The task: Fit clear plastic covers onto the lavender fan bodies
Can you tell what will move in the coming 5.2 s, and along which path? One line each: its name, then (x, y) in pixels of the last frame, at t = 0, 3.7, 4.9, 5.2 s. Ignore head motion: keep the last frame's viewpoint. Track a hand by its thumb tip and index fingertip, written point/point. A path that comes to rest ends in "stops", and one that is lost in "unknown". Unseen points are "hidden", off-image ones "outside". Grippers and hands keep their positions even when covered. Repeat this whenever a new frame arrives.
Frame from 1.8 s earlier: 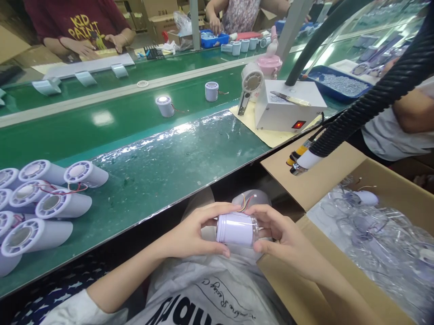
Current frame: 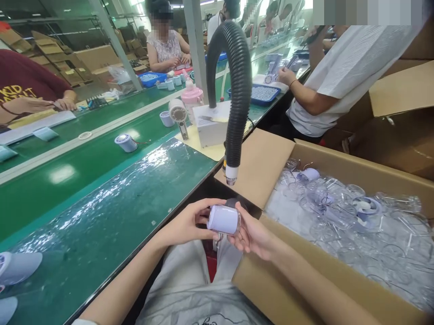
lavender fan body: (223, 219) (81, 171) stops
clear plastic cover: (229, 220) (82, 172) stops
lavender fan body: hidden (171, 294) (188, 267) (186, 273)
clear plastic cover: hidden (205, 261) (199, 267) (196, 271)
left hand: (221, 241)/(226, 203) (187, 248)/(194, 278) (188, 302)/(191, 237) (186, 311)/(189, 243)
right hand: (234, 204)/(224, 231) (217, 278)/(196, 264) (204, 283)/(197, 253) (201, 284)/(197, 254)

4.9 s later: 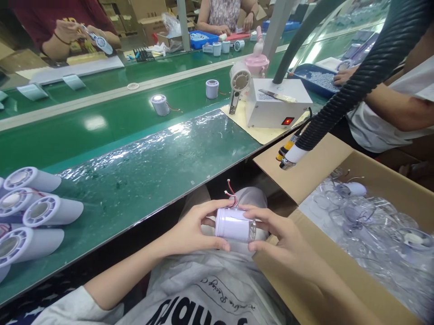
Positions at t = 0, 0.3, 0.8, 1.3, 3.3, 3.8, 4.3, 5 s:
lavender fan body: (233, 225) (234, 228) (234, 231) (235, 231) hidden (149, 107) stops
clear plastic cover: (244, 227) (243, 230) (243, 232) (242, 232) hidden (150, 109) stops
lavender fan body: (53, 210) (53, 210) (53, 210) (53, 210) hidden (8, 216) (160, 205) (217, 222)
left hand: (232, 251)/(236, 202) (230, 257)/(236, 205) (231, 262)/(241, 213) (227, 262)/(241, 212) unknown
right hand: (247, 242)/(242, 216) (249, 242)/(244, 216) (254, 226)/(244, 217) (250, 208)/(243, 232) (353, 229)/(361, 235) unknown

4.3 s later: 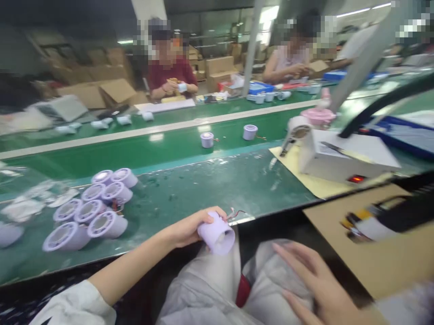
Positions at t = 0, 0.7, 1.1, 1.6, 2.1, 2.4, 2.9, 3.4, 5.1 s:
lavender fan body: (217, 235) (262, 275) (261, 272) (274, 272) (279, 280) (282, 285) (284, 288) (286, 294) hidden
clear plastic cover: hidden (289, 255) (288, 264) (288, 284) (294, 291) (296, 293) (296, 295) (296, 300) hidden
left hand: (218, 219)/(223, 221) (270, 260)/(276, 267) (270, 260)/(275, 270) (277, 304)/(282, 255) (281, 320)/(288, 256) (277, 323)/(291, 260) (277, 324)/(294, 264) outside/(300, 274) unknown

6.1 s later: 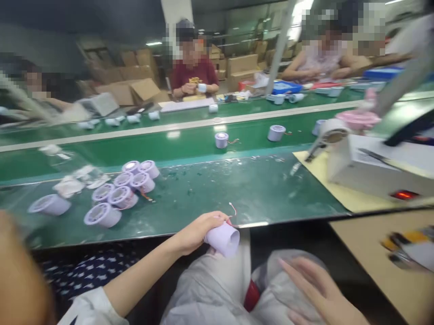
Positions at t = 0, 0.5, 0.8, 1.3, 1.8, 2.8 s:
lavender fan body: (223, 238) (280, 274) (287, 272) (297, 277) (305, 292) (309, 298)
clear plastic cover: (281, 269) (302, 276) (302, 288) (305, 289) (312, 301) (312, 304)
left hand: (225, 220)/(229, 227) (281, 283)/(292, 268) (285, 313)/(294, 263) (292, 298)/(296, 255) outside/(310, 269) outside/(318, 276)
right hand: (287, 296)/(275, 259) (301, 293)/(290, 284) (304, 274)/(308, 302) (304, 309)/(299, 275) (315, 317)/(311, 281) (329, 277)/(308, 300)

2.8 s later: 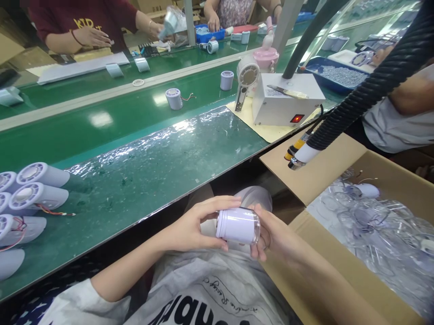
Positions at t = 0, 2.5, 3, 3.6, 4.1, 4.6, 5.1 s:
lavender fan body: (237, 226) (153, 103) stops
clear plastic cover: (243, 227) (153, 105) stops
lavender fan body: (39, 197) (39, 197) (65, 198) (193, 214) (233, 216) (235, 218) (240, 213)
clear plastic cover: hidden hidden hidden (226, 204) (246, 221) (247, 222) (251, 216)
left hand: (228, 254)/(243, 205) (135, 121)/(129, 116) (67, 186)/(35, 203) (196, 201)/(200, 205) (237, 243)/(242, 202) (238, 240)/(239, 199) (240, 238)/(245, 189)

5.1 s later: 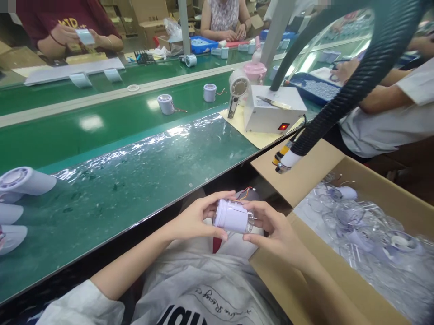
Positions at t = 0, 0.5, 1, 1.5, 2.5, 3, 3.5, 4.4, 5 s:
lavender fan body: (231, 217) (274, 180) (255, 221) (251, 227) (276, 181) (270, 188) (269, 223) (265, 234) (259, 235)
clear plastic cover: (241, 219) (275, 185) (262, 225) (257, 230) (274, 186) (268, 192) (270, 225) (265, 236) (259, 237)
left hand: (231, 241)/(236, 193) (269, 192)/(271, 170) (247, 248)/(259, 204) (240, 254)/(258, 209) (274, 186)/(279, 168) (262, 202)/(270, 174) (264, 240)/(265, 205) (256, 253)/(263, 215) (249, 250)/(258, 210)
right hand: (244, 233)/(243, 209) (275, 197)/(279, 184) (264, 240)/(262, 213) (273, 225)/(258, 220) (279, 184)/(262, 184) (273, 185)/(258, 193) (278, 250)/(277, 212) (273, 249)/(261, 223) (269, 248)/(256, 222)

